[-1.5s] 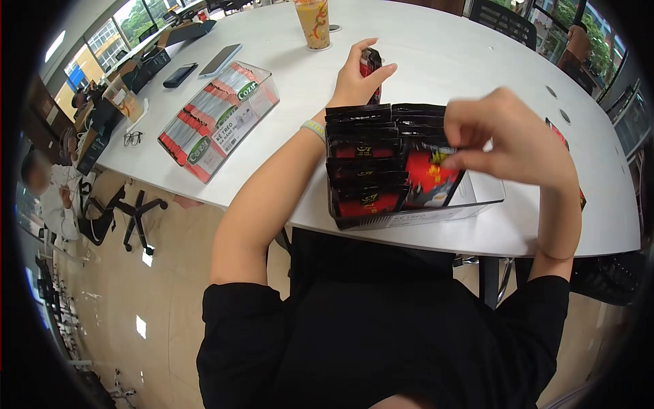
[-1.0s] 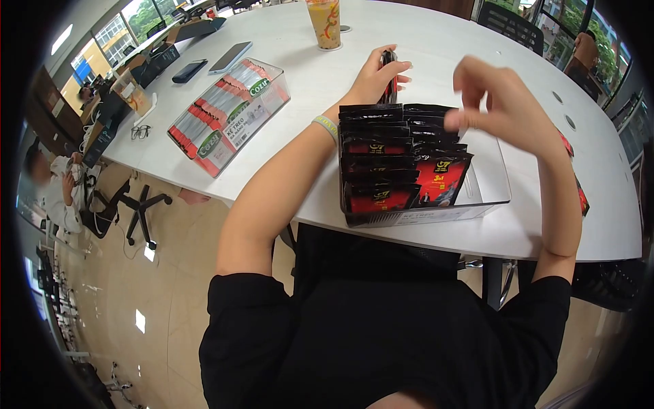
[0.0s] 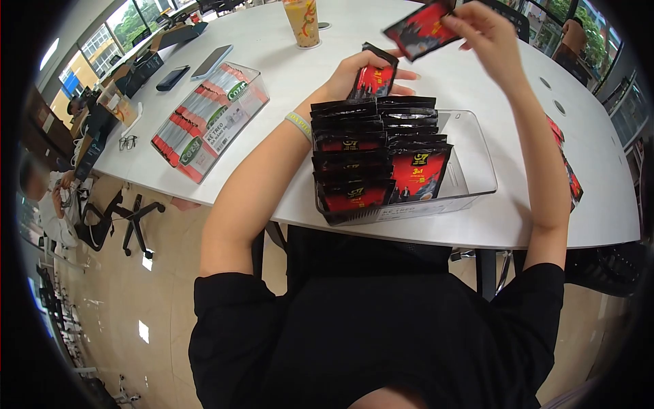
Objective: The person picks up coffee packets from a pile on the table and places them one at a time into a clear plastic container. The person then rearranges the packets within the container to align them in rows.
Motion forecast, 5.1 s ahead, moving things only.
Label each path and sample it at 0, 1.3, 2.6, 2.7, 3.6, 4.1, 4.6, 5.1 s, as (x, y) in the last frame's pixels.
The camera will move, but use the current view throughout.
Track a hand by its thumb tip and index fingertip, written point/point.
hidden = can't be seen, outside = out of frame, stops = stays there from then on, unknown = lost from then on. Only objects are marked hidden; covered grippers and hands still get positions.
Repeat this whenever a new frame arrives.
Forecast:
red and black coffee packet: (422, 31) (418, 187) (423, 182) stops
red and black coffee packet: (374, 80) (363, 82) (480, 97) (456, 144) (489, 79) (465, 100) (452, 123) (452, 123)
left hand: (384, 64)/(411, 71) (373, 59)/(387, 65) (370, 54)/(390, 67) (372, 56)/(391, 71) (370, 57)/(390, 71) (372, 60)/(390, 71) (377, 59)/(396, 71) (384, 54)/(401, 73)
right hand: (447, 22)/(451, 23) (435, 183)/(445, 165) (528, 69)/(530, 59) (506, 116)/(512, 102) (508, 82)/(514, 82) (483, 93)/(490, 90) (458, 113)/(462, 103) (452, 114)/(455, 105)

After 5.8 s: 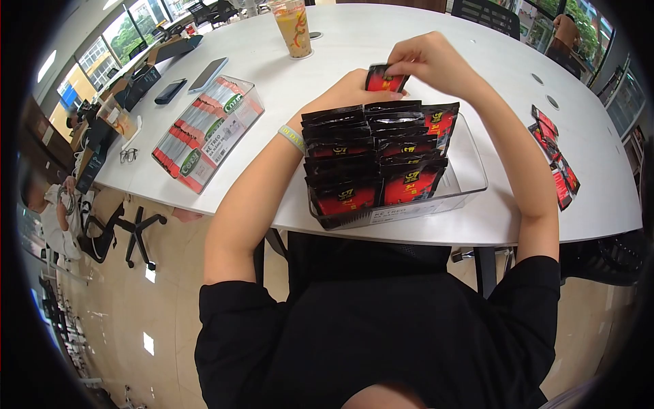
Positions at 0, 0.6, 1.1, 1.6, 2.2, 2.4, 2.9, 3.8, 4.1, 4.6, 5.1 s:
red and black coffee packet: (385, 81) (463, 120) (450, 107) (440, 136) (433, 130) (433, 133) (443, 144) (443, 144) hidden hidden hidden
red and black coffee packet: (545, 122) (545, 122) (545, 122) (545, 122) (545, 122) (545, 122) (528, 113) (477, 92) (444, 128) (445, 145) (445, 145)
left hand: (400, 96)/(397, 97) (378, 98)/(376, 100) (379, 100)/(377, 102) (380, 102)/(378, 103) (378, 114)/(379, 105) (377, 117)/(381, 106) (377, 111)/(380, 102) (373, 116)/(381, 104) (375, 116)/(382, 106) (373, 113)/(382, 104) (379, 115)/(384, 104)
right hand: (395, 69)/(394, 68) (465, 85)/(476, 84) (470, 92)/(483, 81) (447, 144)/(407, 96) (442, 149)/(427, 90) (436, 152)/(423, 95) (513, 82)/(522, 70) (491, 84)/(476, 69) (449, 125)/(440, 104) (588, 274)/(605, 255) (563, 86)/(569, 87)

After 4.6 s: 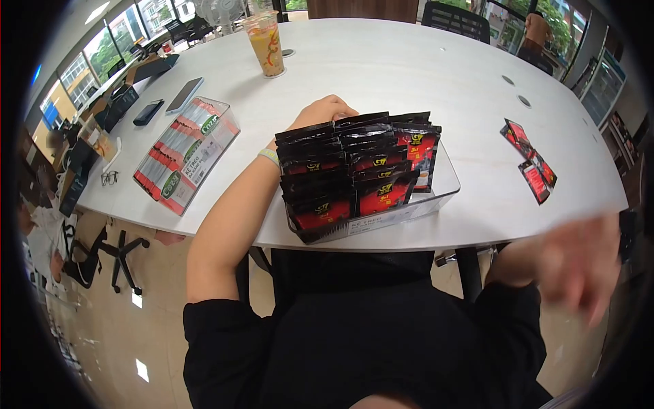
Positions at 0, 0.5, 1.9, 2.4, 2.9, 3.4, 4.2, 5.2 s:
red and black coffee packet: (517, 132) (517, 132) (436, 132) (421, 158) (413, 153) stops
right hand: (568, 260)/(583, 239) (532, 86)/(538, 85) (444, 139)/(439, 118) (430, 178)/(401, 96) (418, 175)/(392, 106) (418, 170)/(394, 101) (421, 172)/(393, 103) (446, 143)/(427, 78)

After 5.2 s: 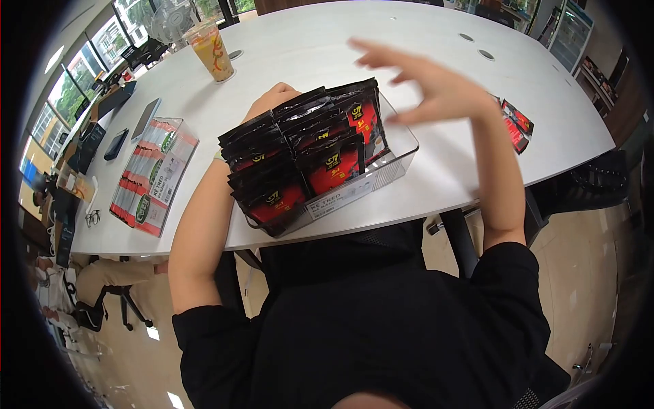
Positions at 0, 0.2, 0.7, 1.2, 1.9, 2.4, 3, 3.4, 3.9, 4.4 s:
red and black coffee packet: (477, 97) (477, 97) (469, 100) (428, 55) (359, 119) (350, 117) (353, 120) (370, 129) stops
red and black coffee packet: (514, 133) (514, 133) (514, 133) (514, 133) (514, 133) (514, 133) (514, 133) (514, 133) (494, 120) (446, 86)
left hand: (300, 116)/(307, 102) (300, 114)/(307, 102) (302, 114)/(308, 102) (303, 117)/(312, 101) (304, 119)/(311, 103) (303, 118)/(309, 104) (304, 118)/(310, 103) (303, 115)/(307, 102) (301, 112)/(305, 101) (267, 103)/(281, 120)
right hand: (397, 107)/(361, 43) (460, 57)/(448, 26) (464, 99)/(459, 73) (437, 54)/(443, 46) (368, 136)/(356, 97) (373, 153)/(350, 97) (369, 148)/(339, 75) (381, 136)/(363, 46) (475, 113)/(477, 76) (451, 96)/(443, 77)

